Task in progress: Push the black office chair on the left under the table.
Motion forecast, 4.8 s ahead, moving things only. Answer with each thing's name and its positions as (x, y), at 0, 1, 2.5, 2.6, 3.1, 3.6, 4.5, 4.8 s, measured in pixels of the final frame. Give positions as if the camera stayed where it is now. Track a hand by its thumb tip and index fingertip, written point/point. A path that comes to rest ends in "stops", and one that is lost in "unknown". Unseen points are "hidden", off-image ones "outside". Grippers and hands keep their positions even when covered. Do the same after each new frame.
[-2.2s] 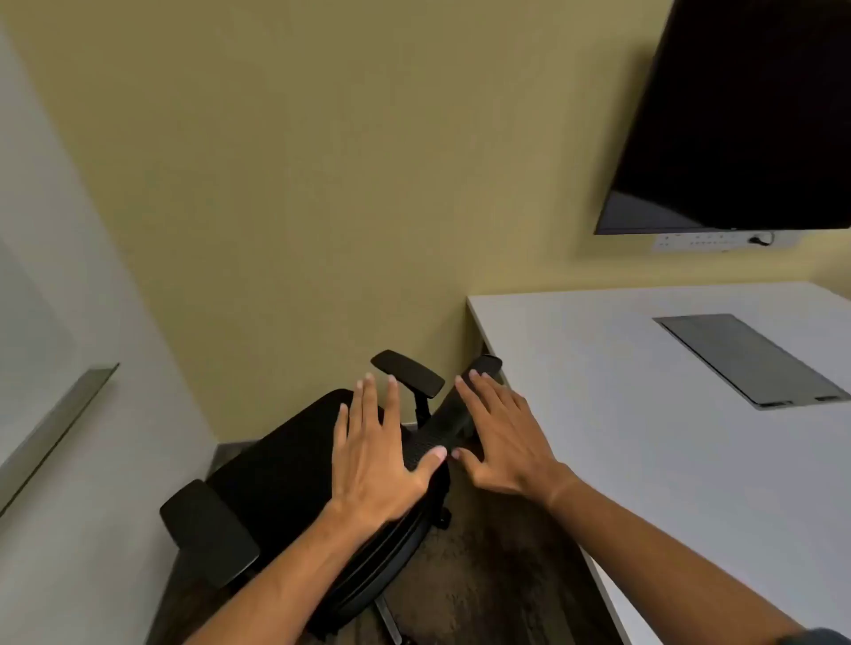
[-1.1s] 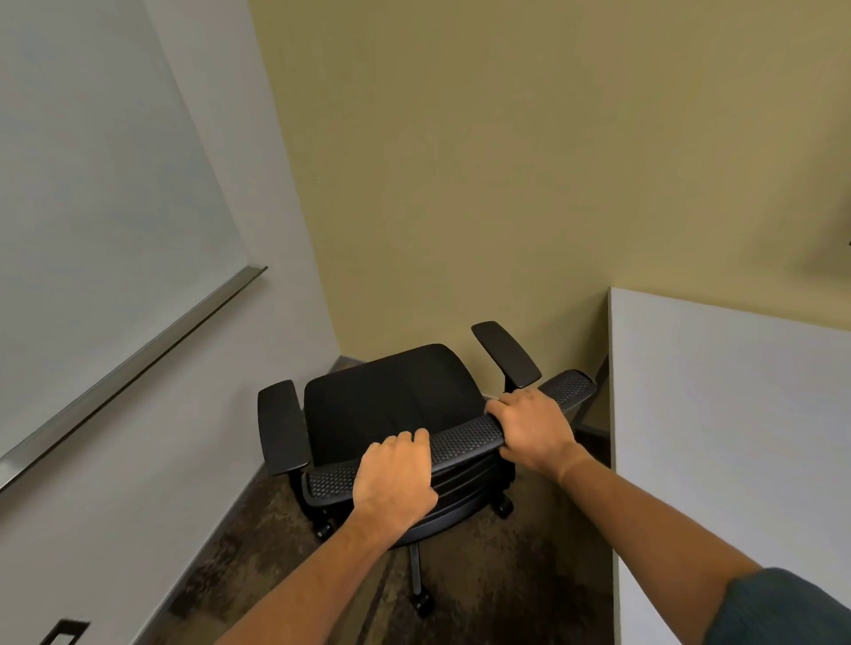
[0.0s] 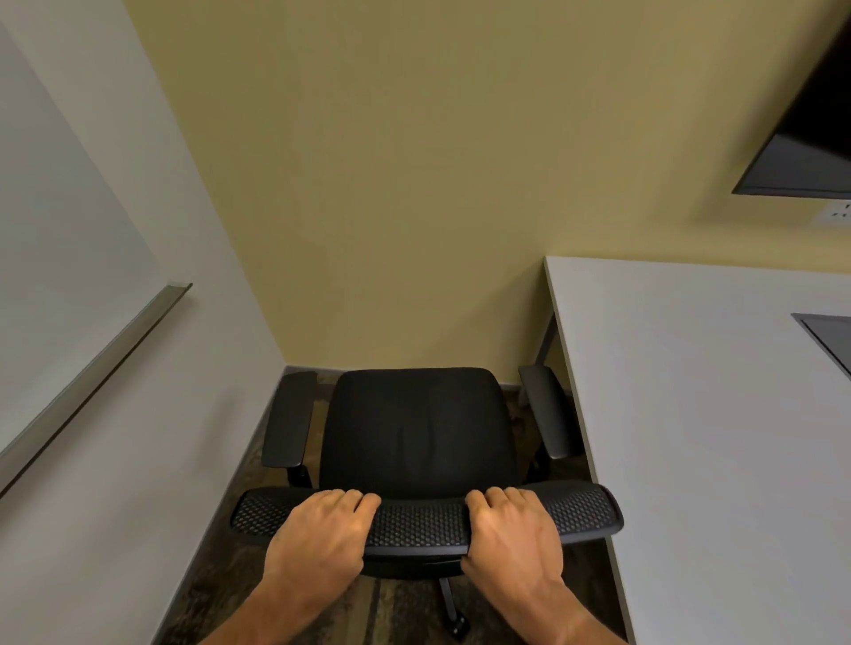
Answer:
black slatted-back office chair: (420, 479) (450, 465) (499, 423) (503, 417) (502, 411) (509, 415) (535, 409) (530, 396)
left hand: (352, 579)/(372, 527) (362, 476)/(375, 452) (445, 383)/(462, 369) (455, 374)/(469, 362) (470, 328)/(471, 334) (448, 334)/(477, 322) (519, 298)/(531, 301) (534, 287)/(540, 292)
right hand: (468, 533)/(467, 508) (444, 524)/(455, 501) (491, 442)/(501, 433) (492, 436)/(505, 425) (474, 399)/(496, 393) (460, 403)/(476, 381) (532, 356)/(541, 348) (536, 346)/(553, 339)

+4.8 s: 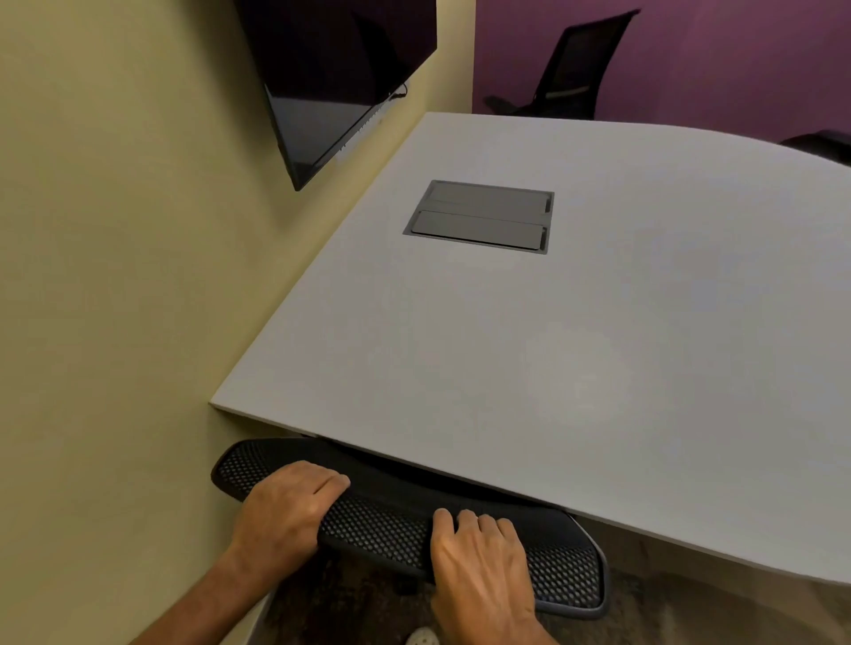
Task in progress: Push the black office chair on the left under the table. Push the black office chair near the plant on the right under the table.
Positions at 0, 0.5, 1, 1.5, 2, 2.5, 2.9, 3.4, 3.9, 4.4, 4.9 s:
black slatted-back office chair: (406, 516) (406, 526) (491, 538) stops
left hand: (338, 506)/(340, 490) (316, 578)/(346, 499) (543, 590)/(572, 471) outside outside unknown
right hand: (457, 555)/(444, 516) (437, 558)/(434, 503) (526, 550)/(597, 472) outside outside unknown

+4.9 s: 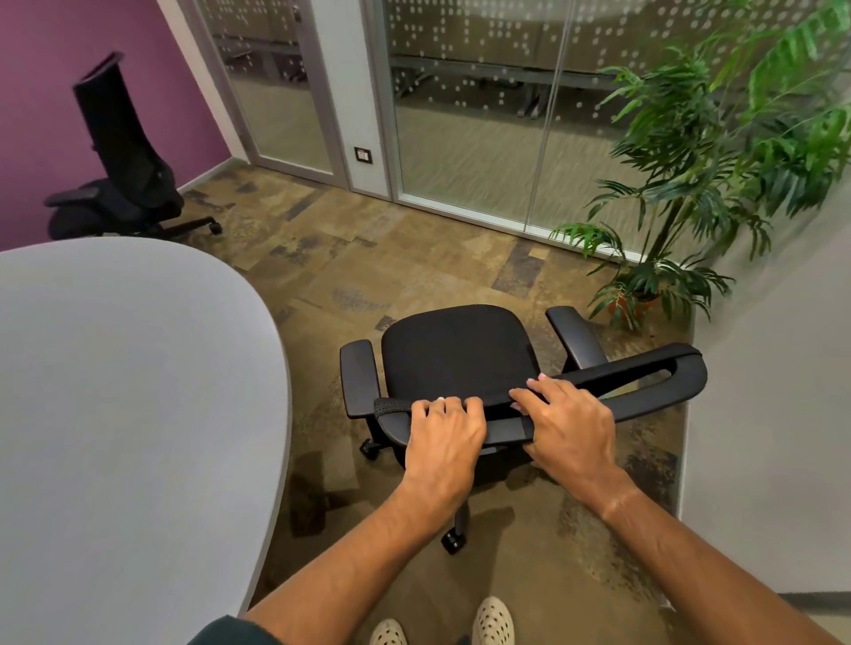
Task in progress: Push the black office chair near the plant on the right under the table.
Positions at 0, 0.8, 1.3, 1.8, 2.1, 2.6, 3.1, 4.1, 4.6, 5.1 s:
black office chair with loop top: (492, 406) (429, 420) (388, 429) (374, 430) (366, 432) (361, 443) (368, 434) (363, 424) (355, 431) (334, 449)
left hand: (459, 441)/(466, 408) (437, 517)/(427, 465) (384, 531)/(370, 485) (354, 522)/(338, 487) (372, 516)/(357, 485) (418, 503)/(382, 466) (411, 437)/(407, 439) (449, 352)/(422, 366) (429, 357)/(395, 382) (408, 382)/(369, 405)
right hand: (532, 431)/(523, 401) (492, 433)/(471, 412) (426, 452)/(409, 424) (393, 443)/(370, 419) (420, 413)/(375, 388) (445, 318)/(400, 305) (417, 290)/(386, 287) (421, 277)/(380, 279) (408, 285)/(368, 287) (385, 293)/(340, 296)

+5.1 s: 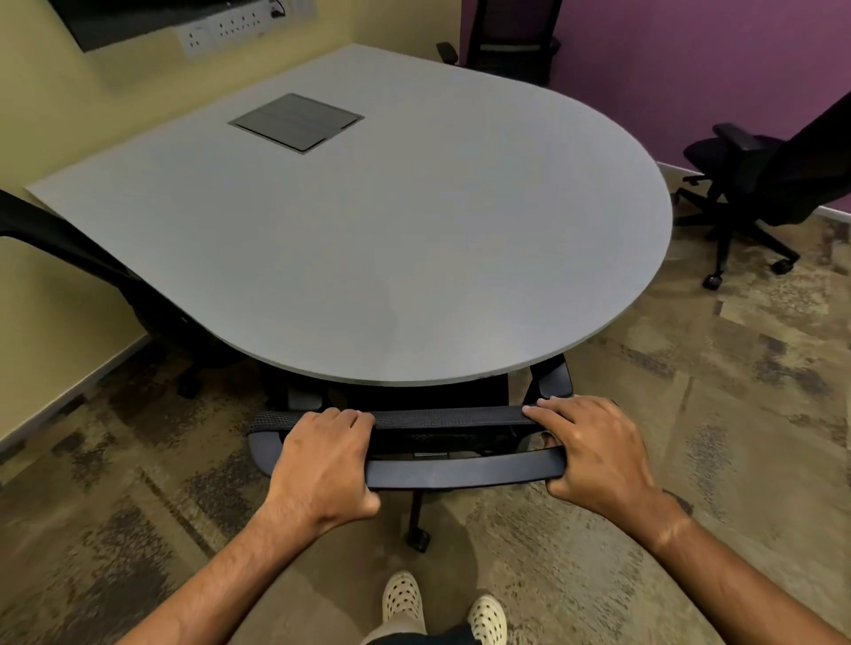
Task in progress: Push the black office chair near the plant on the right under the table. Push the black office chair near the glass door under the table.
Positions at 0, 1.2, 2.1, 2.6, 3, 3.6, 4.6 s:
black office chair with loop top: (425, 432) (397, 408) (429, 434) (429, 434) (429, 434) hidden hidden
left hand: (365, 504)/(357, 454) (313, 455)/(315, 401) (464, 405)/(460, 302) (671, 324)/(663, 232) outside outside outside
right hand: (556, 484)/(533, 413) (493, 451)/(483, 384) (495, 389)/(535, 320) (672, 313)/(757, 257) outside outside outside

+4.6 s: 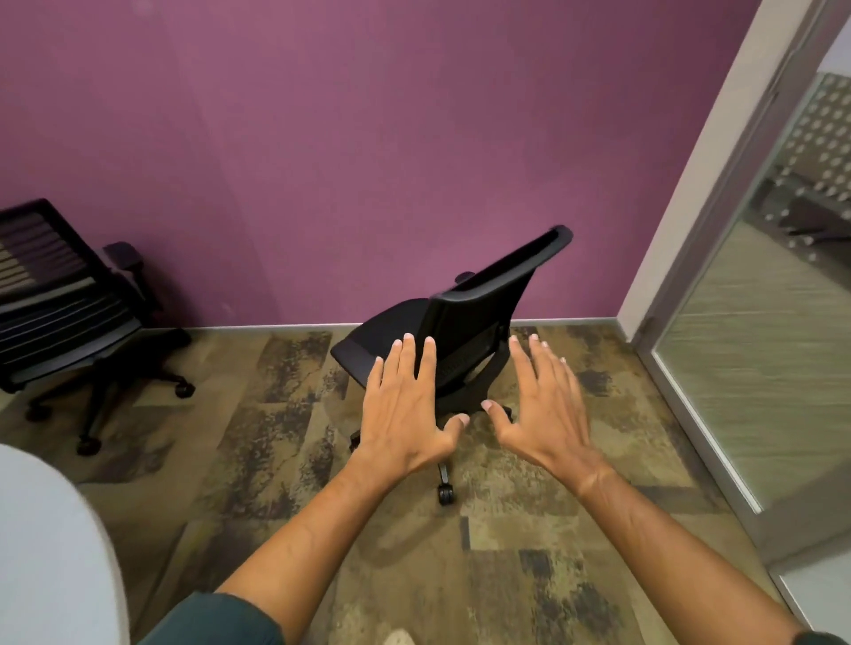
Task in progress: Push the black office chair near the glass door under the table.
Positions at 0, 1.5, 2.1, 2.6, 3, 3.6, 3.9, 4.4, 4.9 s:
black office chair with loop top: (445, 343) (446, 349) (438, 360) (402, 365) (360, 377) (314, 410) (299, 427) (283, 447) (261, 458)
left hand: (468, 411)/(428, 335) (478, 297)/(449, 300) (466, 313)/(429, 325) (431, 319)/(395, 332) (391, 323)/(355, 349) (361, 328)/(330, 357) (346, 331)/(299, 348) (335, 327)/(292, 352) (320, 319)/(257, 329)
right hand: (488, 404)/(517, 339) (494, 284)/(507, 285) (500, 284)/(510, 292) (463, 290)/(472, 298) (416, 298)/(428, 302) (363, 292)/(374, 305) (343, 310)/(348, 299) (335, 296)/(293, 301) (315, 291)/(270, 306)

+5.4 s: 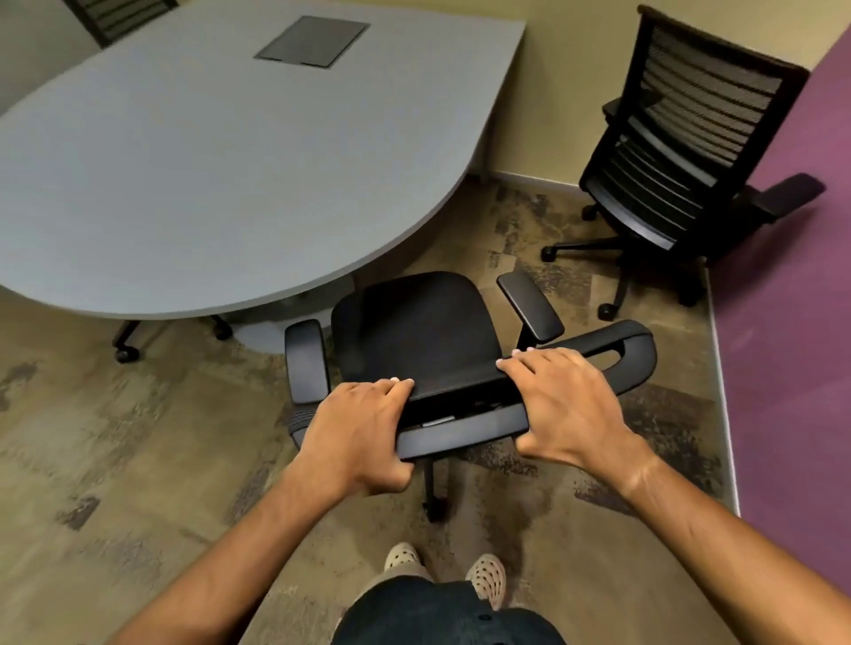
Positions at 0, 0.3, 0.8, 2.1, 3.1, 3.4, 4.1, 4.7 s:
black office chair with loop top: (445, 379) (438, 387) (456, 386) (373, 348) (375, 356) (388, 371) (362, 385) (365, 384)
left hand: (409, 461)/(412, 378) (413, 459)/(404, 407) (431, 463)/(409, 433) (349, 422)/(329, 376) (358, 422)/(334, 391) (369, 447)/(346, 410) (332, 467)/(319, 426) (335, 466)/(323, 419)
right hand: (522, 436)/(507, 370) (525, 440)/(510, 372) (533, 433)/(515, 374) (430, 368)/(416, 337) (437, 369)/(424, 341) (454, 391)/(439, 359) (425, 416)/(424, 375) (424, 415)/(424, 371)

